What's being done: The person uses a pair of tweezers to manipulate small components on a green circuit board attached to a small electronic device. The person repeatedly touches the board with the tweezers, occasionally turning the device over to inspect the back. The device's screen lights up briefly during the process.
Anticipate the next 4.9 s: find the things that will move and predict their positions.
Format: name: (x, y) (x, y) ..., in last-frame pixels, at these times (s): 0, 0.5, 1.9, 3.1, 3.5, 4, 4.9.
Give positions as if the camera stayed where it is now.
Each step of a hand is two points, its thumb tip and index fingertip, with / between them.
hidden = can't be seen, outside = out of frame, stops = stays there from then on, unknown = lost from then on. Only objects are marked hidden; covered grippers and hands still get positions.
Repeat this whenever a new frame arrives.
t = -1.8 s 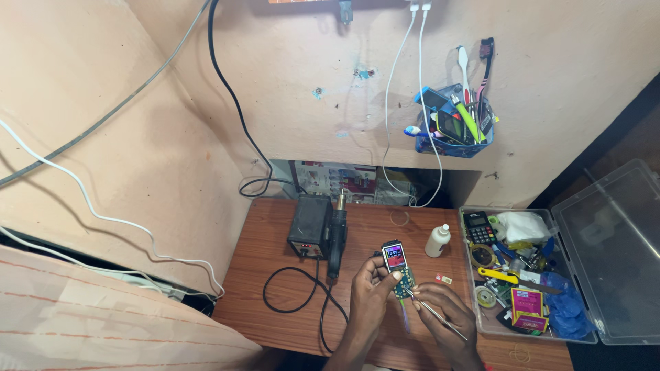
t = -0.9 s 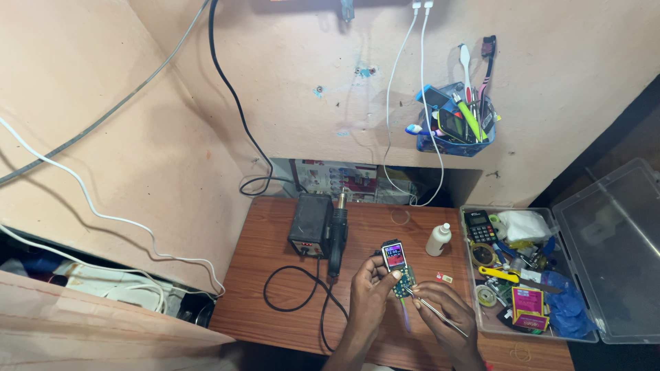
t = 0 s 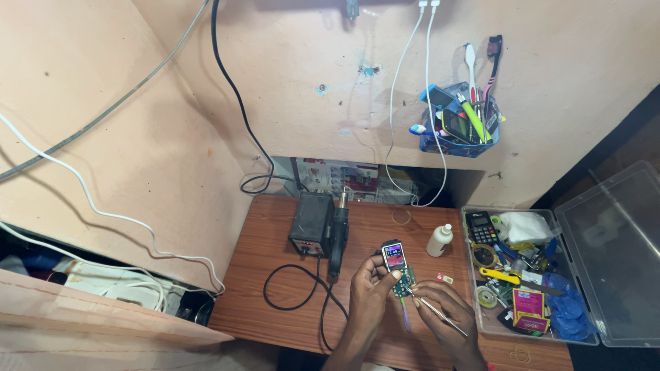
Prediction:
right hand: (418, 306)/(416, 290) (417, 307)/(416, 293) (426, 298)/(426, 284) (418, 302)/(420, 288) (416, 306)/(416, 291) (412, 303)/(414, 287) (403, 300)/(405, 286)

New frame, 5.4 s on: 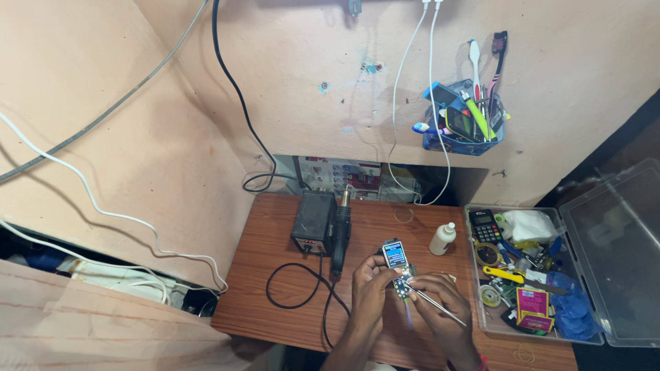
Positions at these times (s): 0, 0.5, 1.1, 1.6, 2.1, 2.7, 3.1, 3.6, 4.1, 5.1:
right hand: (410, 297)/(411, 283) (418, 296)/(421, 283) (422, 293)/(422, 280) (421, 293)/(421, 279) (423, 301)/(423, 288) (415, 310)/(413, 297) (415, 309)/(412, 297) (414, 308)/(412, 296) (414, 307)/(413, 294) (423, 293)/(424, 280)

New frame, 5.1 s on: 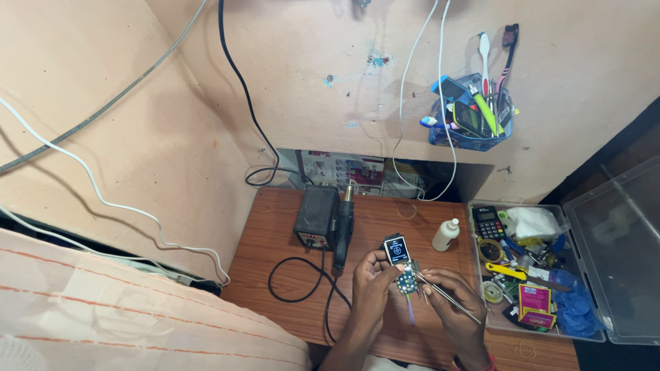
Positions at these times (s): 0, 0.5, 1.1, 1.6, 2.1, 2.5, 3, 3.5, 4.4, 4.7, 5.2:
metal tweezers: (449, 297) (447, 299) (452, 297) (449, 304) (445, 309) (445, 311) (445, 310) (451, 294) stops
right hand: (426, 291)/(427, 277) (426, 289)/(426, 276) (429, 289)/(430, 276) (424, 297)/(425, 284) (421, 302)/(421, 291) (422, 304)/(421, 293) (422, 304)/(421, 292) (431, 286)/(431, 273) stops

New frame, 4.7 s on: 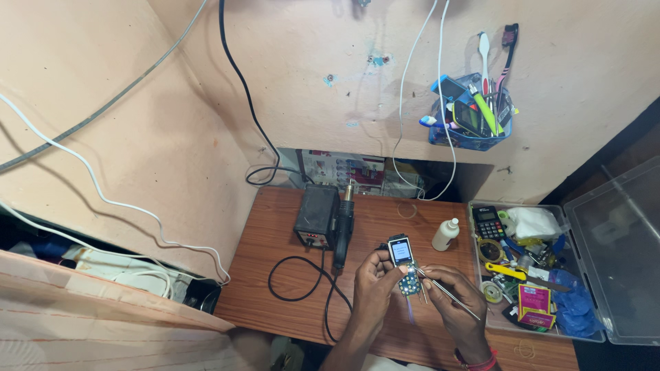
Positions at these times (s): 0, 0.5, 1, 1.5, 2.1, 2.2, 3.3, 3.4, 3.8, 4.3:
metal tweezers: (451, 295) (453, 296) (450, 299) (455, 298) (447, 310) (447, 310) (446, 311) stops
right hand: (427, 284)/(428, 272) (431, 287)/(431, 275) (429, 289)/(429, 276) (431, 289)/(433, 276) (421, 303)/(421, 291) stops

